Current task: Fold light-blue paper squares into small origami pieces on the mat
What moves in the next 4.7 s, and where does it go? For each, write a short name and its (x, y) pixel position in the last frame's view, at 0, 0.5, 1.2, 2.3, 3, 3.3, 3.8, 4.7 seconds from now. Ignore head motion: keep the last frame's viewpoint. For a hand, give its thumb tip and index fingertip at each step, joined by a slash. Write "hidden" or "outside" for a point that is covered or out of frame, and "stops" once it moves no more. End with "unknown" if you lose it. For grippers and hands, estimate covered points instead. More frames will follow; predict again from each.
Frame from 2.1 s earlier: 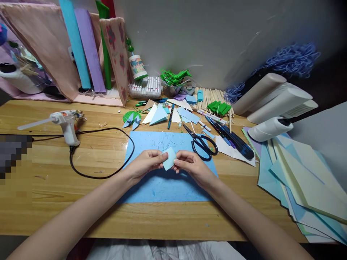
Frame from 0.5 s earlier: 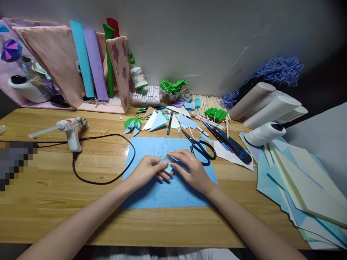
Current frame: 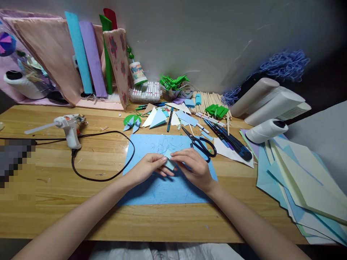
left hand: (171, 158)/(174, 165) (170, 157)/(173, 169) (172, 160)/(171, 169) (169, 164)/(172, 168) (169, 160)/(166, 152) (172, 163)/(169, 152) (172, 163)/(167, 151) (172, 163)/(169, 154)
right hand: (178, 162)/(170, 160) (176, 158)/(174, 154) (173, 159)/(173, 158) (178, 160)/(175, 162) (175, 164)/(171, 163) (174, 161)/(173, 162) (173, 161)/(181, 154) (173, 161)/(180, 157)

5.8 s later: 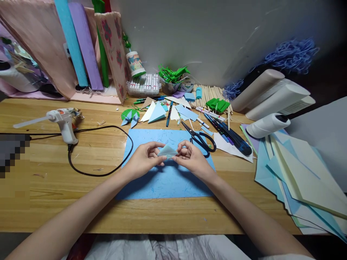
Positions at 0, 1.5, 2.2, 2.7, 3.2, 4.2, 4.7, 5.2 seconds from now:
light-blue origami paper: (168, 151) (168, 160) (168, 160) (170, 157) (170, 158) (168, 152) stops
left hand: (170, 158)/(167, 149) (172, 156)/(173, 164) (171, 157)/(170, 165) (171, 157)/(174, 163) (168, 158)/(171, 160) (170, 156)/(168, 145) (171, 156)/(167, 147) (171, 155)/(166, 148)
right hand: (172, 160)/(179, 152) (175, 163)/(173, 167) (175, 165)/(173, 168) (174, 155)/(174, 156) (175, 158)/(174, 161) (173, 159)/(172, 159) (171, 156)/(176, 151) (171, 153)/(174, 157)

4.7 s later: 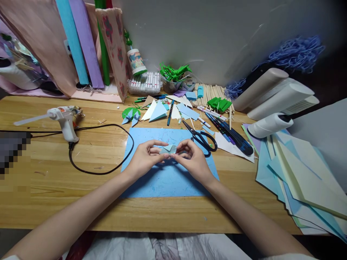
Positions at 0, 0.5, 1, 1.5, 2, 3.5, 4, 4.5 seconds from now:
light-blue origami paper: (169, 149) (169, 148) (168, 149) (168, 148) (167, 150) (169, 151) (168, 154) (168, 158)
left hand: (172, 155)/(168, 146) (171, 154)/(167, 147) (171, 158)/(166, 147) (170, 152)/(166, 145) (171, 155)/(166, 146) (172, 158)/(168, 147) (172, 161)/(168, 149) (170, 159)/(168, 158)
right hand: (172, 155)/(177, 150) (172, 151)/(175, 156) (171, 151)/(176, 157) (172, 153)/(174, 150) (173, 153)/(172, 154) (170, 156)/(176, 161) (172, 159)/(176, 160) (173, 165)/(174, 165)

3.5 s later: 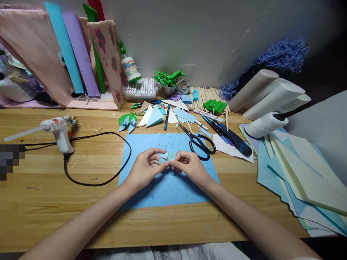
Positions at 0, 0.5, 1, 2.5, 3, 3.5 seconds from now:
light-blue origami paper: (168, 157) (167, 160) (166, 165) (167, 158) (166, 164) (162, 164)
left hand: (171, 165)/(166, 153) (171, 167)/(167, 154) (169, 166)/(166, 165) (166, 157)/(169, 160) (166, 164)/(171, 161) (162, 161)/(167, 160)
right hand: (169, 162)/(175, 167) (171, 165)/(175, 166) (172, 171)/(174, 172) (176, 159)/(173, 159) (175, 164)/(169, 162) (168, 172)/(171, 170)

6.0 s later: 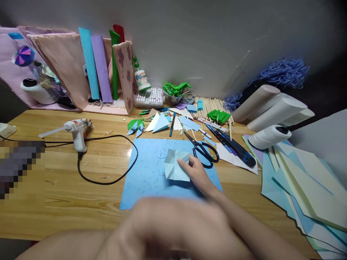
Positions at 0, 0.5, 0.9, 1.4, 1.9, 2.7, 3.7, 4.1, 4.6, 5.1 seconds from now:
light-blue origami paper: (177, 165) (171, 168) (167, 170) (166, 172) (167, 173) (167, 175) (167, 174) (168, 174) (166, 176) (166, 178)
right hand: (178, 159)/(177, 161) (175, 162)/(170, 152) (177, 166)/(167, 152) (178, 171)/(164, 155) (176, 167)/(167, 153) (173, 171)/(164, 157) (175, 172)/(164, 161) (175, 171)/(164, 161) (174, 174)/(165, 162) (174, 174)/(165, 163)

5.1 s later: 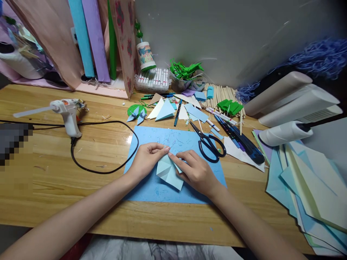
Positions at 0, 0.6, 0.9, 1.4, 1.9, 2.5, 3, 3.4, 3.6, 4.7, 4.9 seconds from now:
light-blue origami paper: (169, 171) (166, 171) (165, 170) (165, 172) (166, 173) (180, 173) (182, 171) (182, 173) (182, 176) stops
left hand: (170, 148)/(170, 150) (169, 147)/(169, 151) (166, 145)/(171, 150) (172, 150)/(171, 149) (169, 148)/(171, 151) (176, 160)/(173, 162) (177, 163)/(174, 160) (178, 158)/(175, 165) stops
right hand: (178, 167)/(168, 155) (173, 171)/(168, 157) (172, 173)/(167, 157) (173, 171)/(167, 158) (174, 169)/(167, 161) (178, 156)/(179, 155) (178, 157)/(179, 155) (178, 156)/(180, 159) stops

